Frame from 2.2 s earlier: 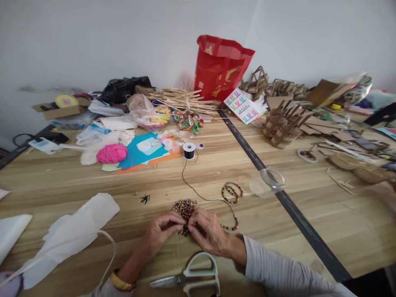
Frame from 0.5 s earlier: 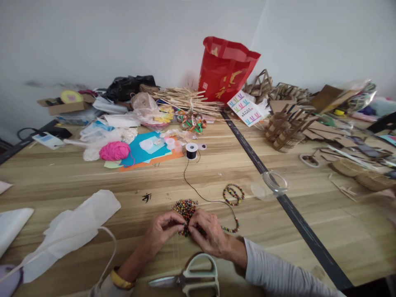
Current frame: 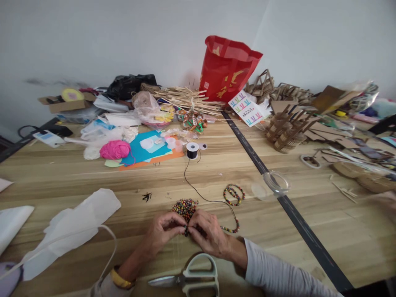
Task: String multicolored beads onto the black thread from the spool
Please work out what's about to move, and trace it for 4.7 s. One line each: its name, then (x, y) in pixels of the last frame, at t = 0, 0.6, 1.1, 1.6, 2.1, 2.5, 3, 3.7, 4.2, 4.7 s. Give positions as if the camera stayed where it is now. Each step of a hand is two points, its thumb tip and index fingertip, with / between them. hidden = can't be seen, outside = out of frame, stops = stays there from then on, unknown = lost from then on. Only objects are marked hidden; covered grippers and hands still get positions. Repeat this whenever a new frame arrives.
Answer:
left hand: (185, 230)/(185, 227) (186, 232)/(183, 229) (187, 232)/(184, 235) (188, 231)/(184, 235) (185, 227)/(181, 231) (177, 226)/(178, 229) (176, 233)/(178, 237) (177, 230)/(180, 235) (179, 234)/(181, 233) (175, 233)/(179, 236)
right hand: (191, 229)/(190, 232) (187, 234)/(189, 233) (188, 238)/(189, 237) (187, 235)/(188, 235) (189, 231)/(188, 234) (189, 229)/(187, 231) (191, 225)/(188, 227) (196, 213)/(197, 211) (192, 233)/(188, 234) (193, 226)/(192, 229)

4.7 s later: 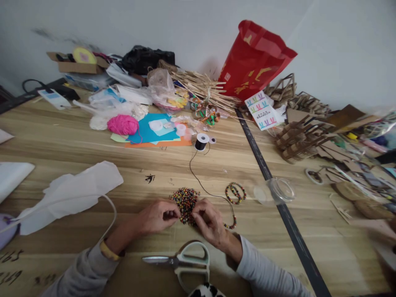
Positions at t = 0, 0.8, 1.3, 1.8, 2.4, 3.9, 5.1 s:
left hand: (174, 217)/(178, 221) (179, 218)/(180, 223) (180, 218)/(180, 223) (180, 218)/(181, 223) (181, 217)/(181, 215) stops
right hand: (195, 214)/(194, 217) (208, 198)/(207, 201) (204, 200)/(204, 203) (196, 214)/(196, 216) (192, 218)/(192, 221) stops

